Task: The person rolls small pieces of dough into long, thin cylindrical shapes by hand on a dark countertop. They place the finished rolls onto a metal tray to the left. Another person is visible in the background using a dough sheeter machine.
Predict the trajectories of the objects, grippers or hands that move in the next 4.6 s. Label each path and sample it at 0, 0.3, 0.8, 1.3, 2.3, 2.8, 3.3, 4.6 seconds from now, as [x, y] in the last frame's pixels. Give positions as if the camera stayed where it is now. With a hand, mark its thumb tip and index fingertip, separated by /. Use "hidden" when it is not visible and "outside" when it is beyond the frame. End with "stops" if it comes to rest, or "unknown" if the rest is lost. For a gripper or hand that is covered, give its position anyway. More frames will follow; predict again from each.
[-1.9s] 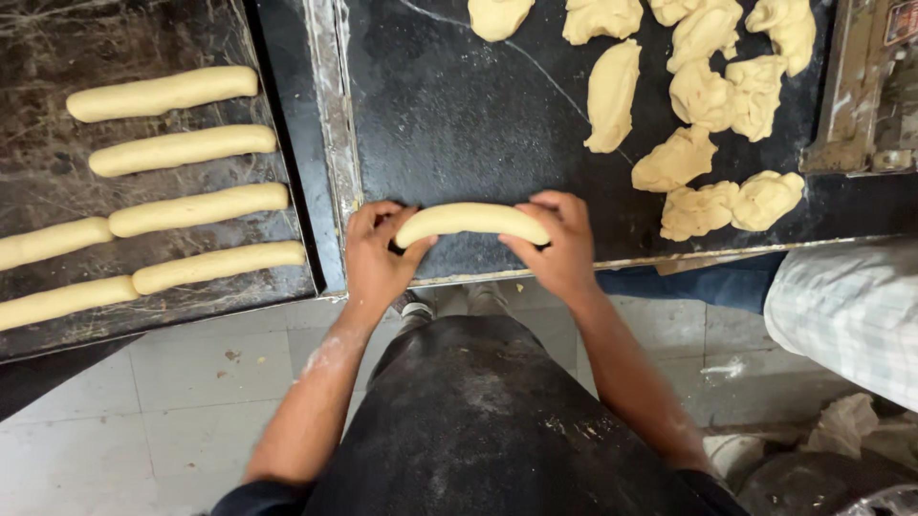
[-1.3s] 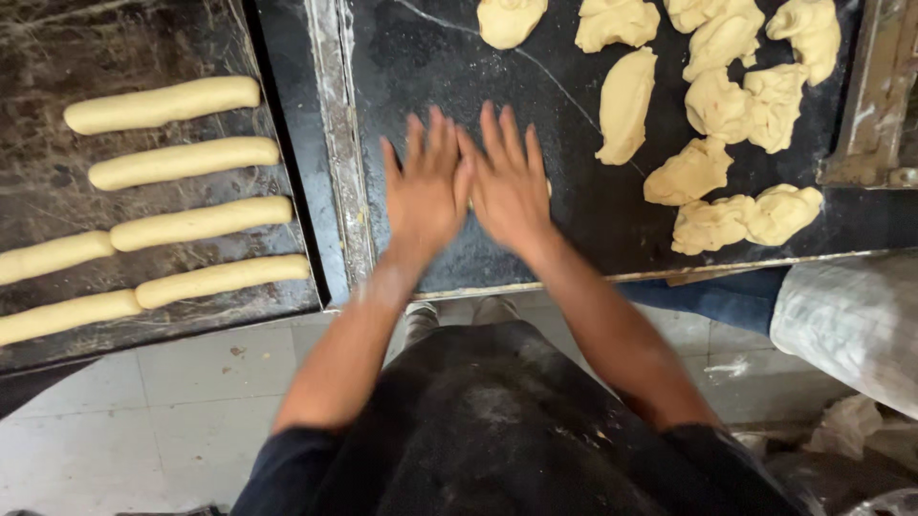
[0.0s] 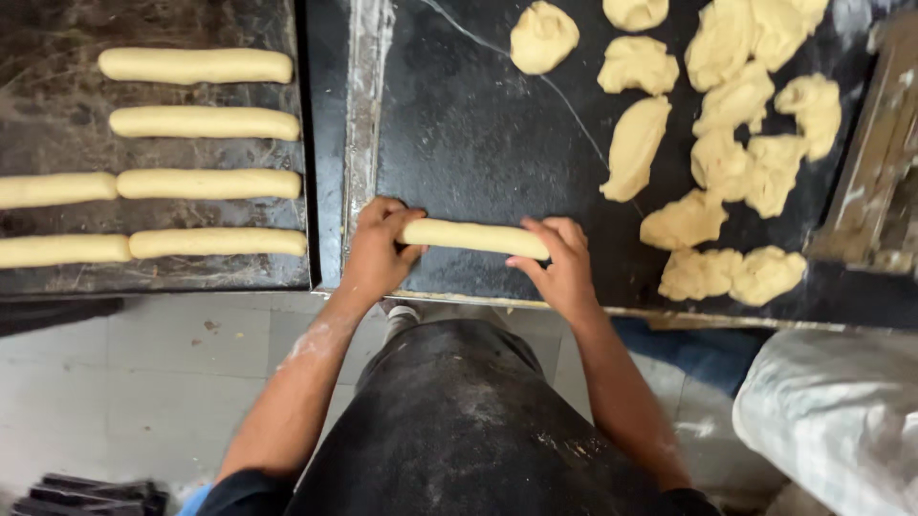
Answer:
pale dough roll: [475, 236] [431, 230] outside [183, 0] [209, 9] stops
pale dough piece: hidden hidden outside outside outside [482, 262] [535, 294] [514, 173]
left hand: [421, 248]/[418, 209] [376, 244]/[375, 206] [105, 29]/outside [144, 37]/outside [325, 241]/[315, 209] [418, 254]/[440, 224] [468, 178]/[505, 120] [517, 156]/[502, 159]
right hand: [515, 261]/[533, 224] [471, 248]/[479, 206] [232, 37]/outside [279, 32]/outside [441, 162]/[441, 124] [479, 239]/[479, 233] [477, 309]/[519, 260] [513, 165]/[515, 165]

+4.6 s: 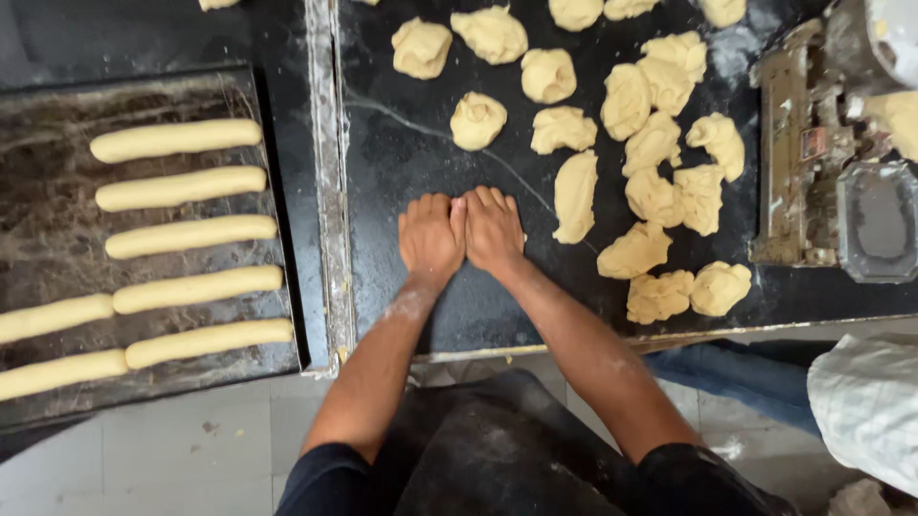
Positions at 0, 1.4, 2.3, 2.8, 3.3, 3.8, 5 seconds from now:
pale dough piece: [462, 229] [463, 289] [448, 287] [455, 297] [451, 288] [452, 297] [460, 272]
left hand: [464, 215]/[452, 220] [409, 292]/[404, 278] [448, 250]/[443, 246] [450, 307]/[449, 282] [452, 346]/[448, 299] [304, 314]/[318, 297] [471, 269]/[451, 229]
right hand: [463, 223]/[465, 223] [528, 289]/[530, 271] [452, 246]/[451, 237] [461, 293]/[459, 282] [458, 332]/[459, 304] [371, 263]/[376, 227] [458, 266]/[459, 232]

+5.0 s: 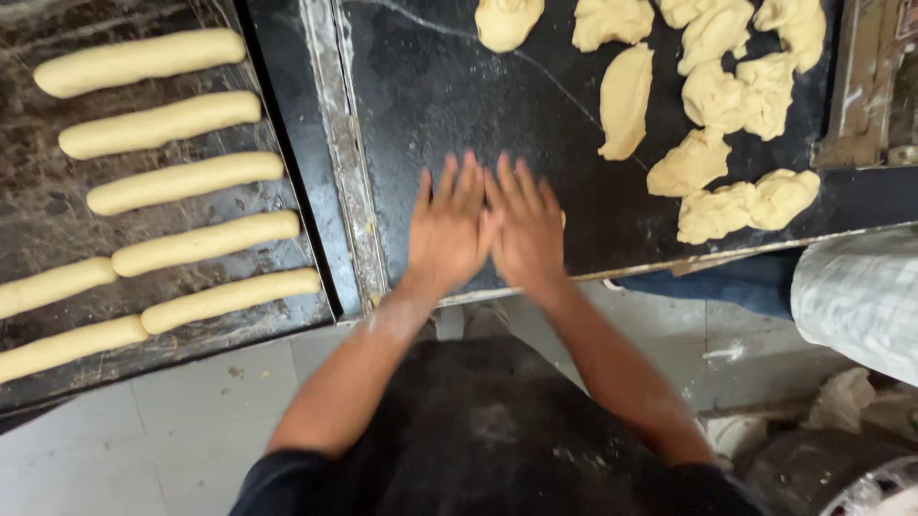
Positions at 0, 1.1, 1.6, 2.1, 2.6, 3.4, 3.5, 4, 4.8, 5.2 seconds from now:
pale dough piece: [491, 219] [489, 236] [489, 233] [483, 235] [485, 244] [484, 233] [482, 228] [455, 261] outside outside
left hand: [503, 215]/[478, 169] [509, 257]/[484, 194] [447, 248]/[432, 201] [484, 262]/[456, 208] [502, 238]/[473, 191] [399, 241]/[397, 192] [393, 236]/[395, 194] [408, 277]/[404, 244] outside outside
right hand: [488, 213]/[488, 173] [490, 252]/[501, 200] [524, 251]/[547, 205] [481, 256]/[489, 205] [480, 243]/[481, 200] [574, 229]/[571, 184] [569, 233]/[574, 190] [497, 263]/[505, 224] [69, 240]/[39, 202] [104, 247]/[60, 206]

